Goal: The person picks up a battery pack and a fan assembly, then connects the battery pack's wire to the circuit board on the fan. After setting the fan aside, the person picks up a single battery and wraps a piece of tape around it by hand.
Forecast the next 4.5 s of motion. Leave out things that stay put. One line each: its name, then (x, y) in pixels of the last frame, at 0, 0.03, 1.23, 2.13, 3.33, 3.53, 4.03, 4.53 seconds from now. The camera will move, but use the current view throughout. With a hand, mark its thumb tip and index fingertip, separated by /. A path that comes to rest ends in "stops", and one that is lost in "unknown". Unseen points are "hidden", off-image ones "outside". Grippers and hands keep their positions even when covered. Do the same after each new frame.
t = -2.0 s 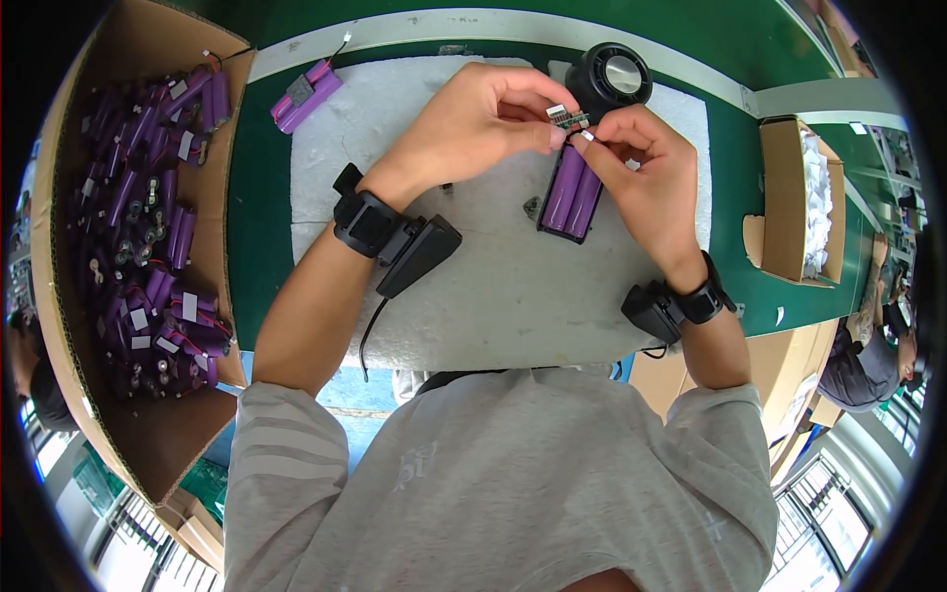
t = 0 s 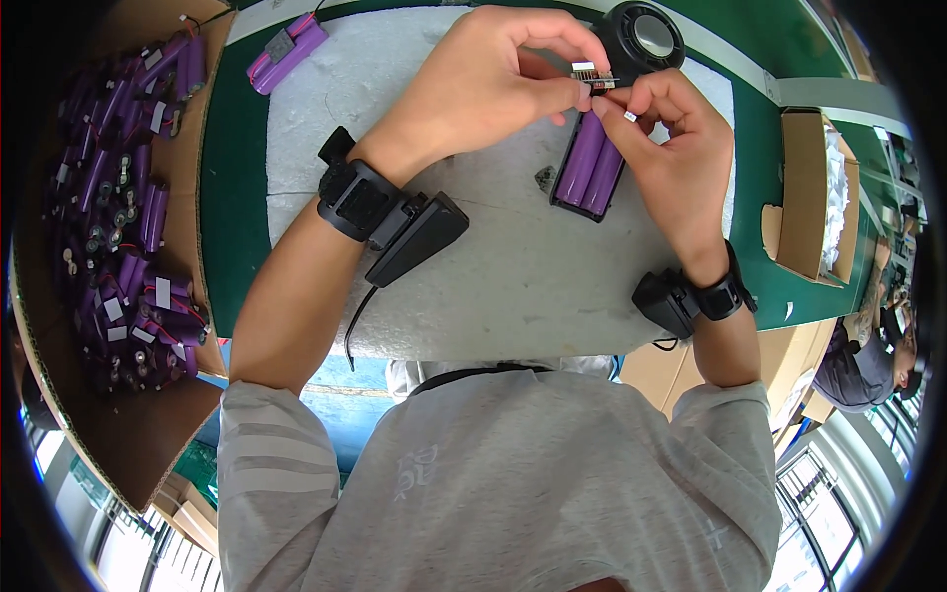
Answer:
small green circuit board: (593, 78) (594, 78) (588, 77) (598, 81) (605, 88) (611, 92) (613, 100) (614, 81)
left hand: (590, 97)/(613, 79) (588, 96)/(611, 78) (581, 81)/(617, 79) (586, 92)/(616, 57) (585, 92)/(590, 61) (583, 109)/(581, 88) stops
right hand: (604, 104)/(626, 108) (604, 104)/(627, 109) (599, 100)/(613, 72) (626, 92)/(626, 57) (613, 97)/(609, 67) (616, 101)/(614, 69) (623, 105)/(611, 77) (629, 94)/(641, 69)

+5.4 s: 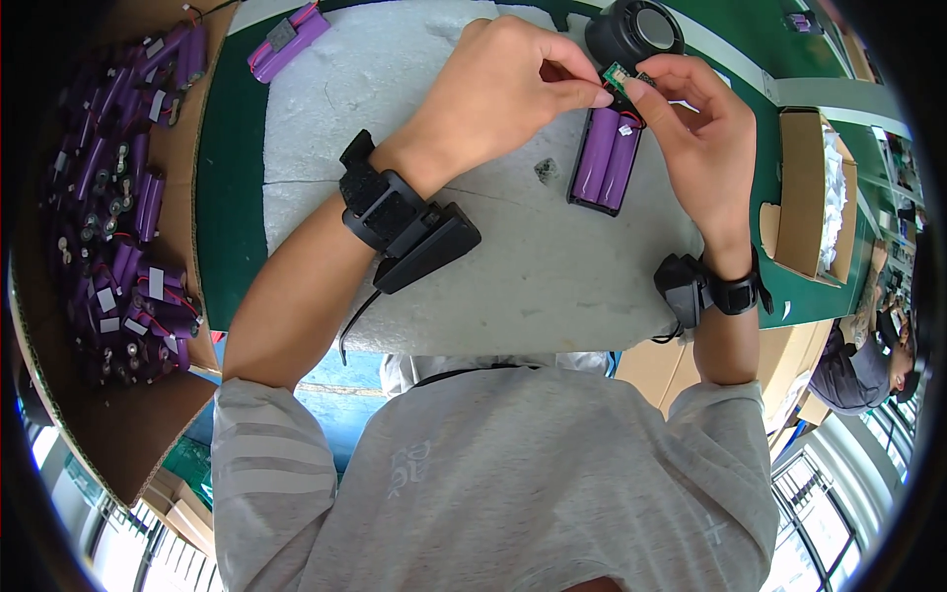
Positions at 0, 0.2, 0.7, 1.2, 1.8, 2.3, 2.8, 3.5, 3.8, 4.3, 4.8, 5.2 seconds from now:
small green circuit board: (624, 80) (626, 83) (624, 89) (620, 97) (623, 100) (618, 94) (616, 94) (619, 106) (624, 108) (612, 101) (612, 93) (614, 104)
left hand: (582, 98)/(581, 85) (588, 99)/(583, 88) (594, 94)/(601, 79) (588, 97)/(601, 75) (591, 97)/(607, 74) (594, 92)/(624, 68) (595, 93)/(620, 69) (591, 95)/(641, 92) (598, 104)/(631, 98) (601, 99)/(620, 90) (597, 105)/(620, 82) (592, 102)/(613, 84)
right hand: (633, 86)/(640, 68) (638, 89)/(639, 72) (641, 99)/(633, 76) (640, 104)/(626, 79) (645, 105)/(626, 82) (642, 104)/(642, 73) (641, 107)/(640, 80) (648, 101)/(655, 96) (640, 114)/(648, 103) (614, 138)/(611, 123) (623, 115)/(634, 103) (612, 130)/(623, 102)

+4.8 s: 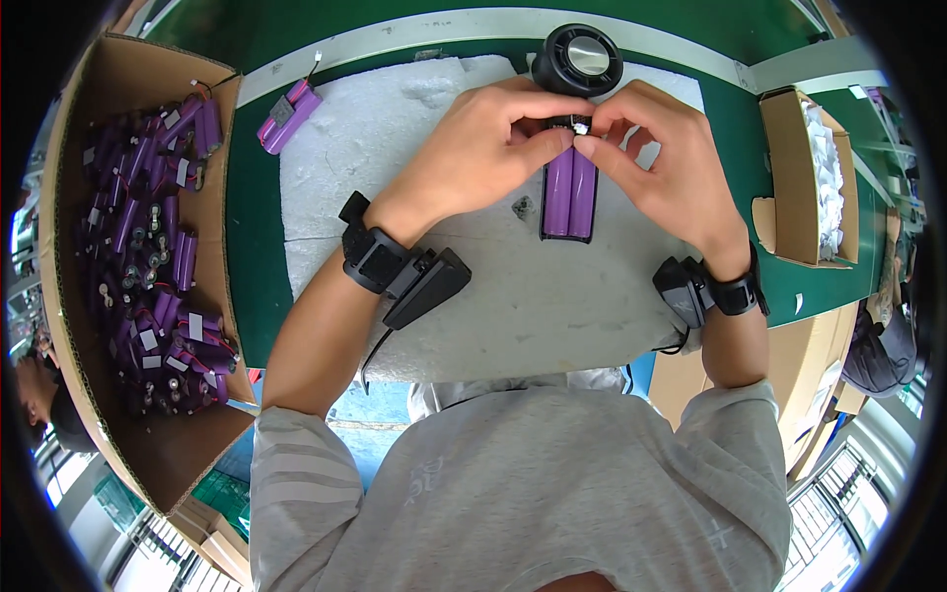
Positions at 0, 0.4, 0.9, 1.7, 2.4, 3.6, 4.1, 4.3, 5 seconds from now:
black handheld fan with purple battery pack: (573, 136) (571, 136) (541, 123) (545, 116) (570, 133) stops
small green circuit board: (577, 124) (583, 134) (547, 116) (555, 110) (558, 126) (566, 109) stops
left hand: (565, 139)/(584, 112) (561, 137)/(577, 115) (526, 114)/(547, 98) (532, 118)/(543, 87) (566, 156)/(563, 106) (538, 116)/(554, 95) (550, 125)/(563, 119) (555, 127)/(559, 119) (552, 133)/(568, 117)
right hand: (589, 144)/(598, 130) (584, 159)/(588, 132) (551, 148)/(554, 126) (572, 128)/(568, 97) (582, 129)/(572, 104) (581, 145)/(576, 130) (577, 134)/(577, 123) (576, 134)/(577, 123) (569, 150)/(565, 139)

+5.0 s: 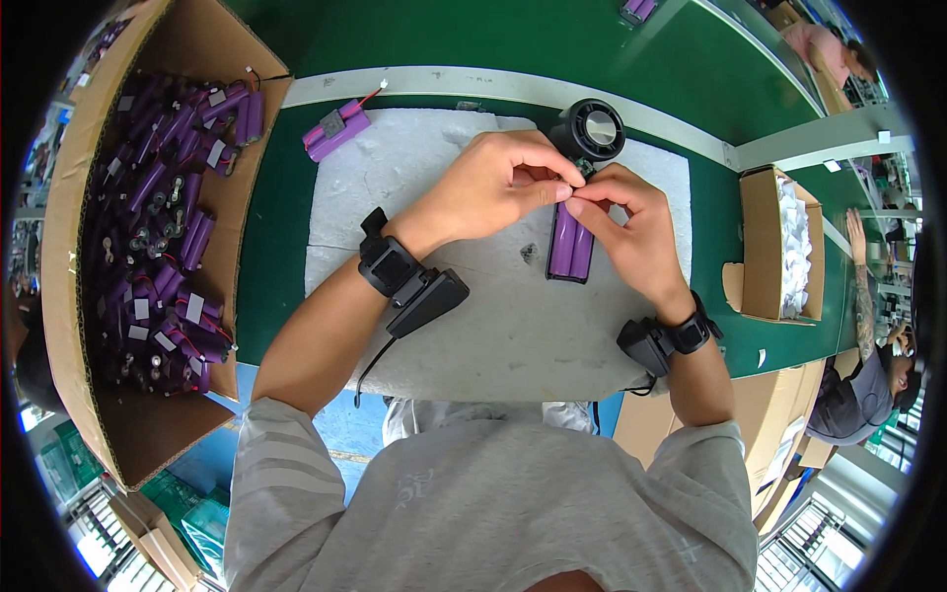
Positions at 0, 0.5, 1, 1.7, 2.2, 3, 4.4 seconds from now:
small green circuit board: (584, 169) (584, 169) (563, 176) (568, 171) (568, 173) (577, 174) (581, 177)
left hand: (561, 191)/(576, 179) (559, 186)/(565, 177) (552, 192)/(576, 175) (556, 196)/(574, 165) (561, 195)/(576, 167) (561, 190)/(590, 160) (566, 196)/(576, 177)
right hand: (573, 207)/(571, 198) (572, 206)/(573, 197) (573, 209)/(573, 199) (577, 203)/(576, 188) (577, 202)/(580, 193) (581, 193)/(588, 174) (583, 189)/(587, 161)

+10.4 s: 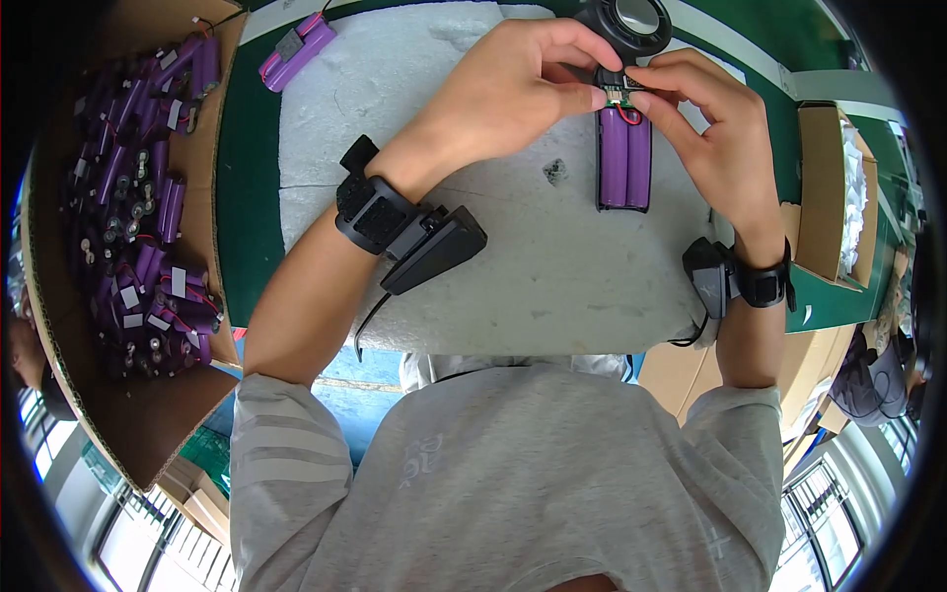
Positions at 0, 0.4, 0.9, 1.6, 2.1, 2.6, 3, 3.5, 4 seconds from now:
black handheld fan with purple battery pack: (624, 104) (625, 115) (626, 119) (624, 117) (620, 110) (614, 112) (621, 125) (609, 126) (616, 119)
small green circuit board: (620, 93) (623, 105) (620, 116) (643, 110) (635, 102) (630, 103) (633, 122) (622, 124) (630, 122)
left hand: (606, 96)/(622, 75) (602, 108)/(616, 83) (600, 116)/(612, 92) (604, 113)/(629, 93) (634, 100)/(643, 87) (626, 100)/(640, 89) (625, 120)/(642, 104) (603, 123)/(620, 103) (584, 115)/(613, 90)
right hand: (644, 100)/(634, 73) (641, 111)/(638, 83) (647, 128)/(637, 95) (650, 123)/(646, 102) (643, 134)/(644, 115) (623, 129)/(647, 131) (664, 126)/(670, 118) (642, 132)/(638, 103) (664, 123)/(658, 85)

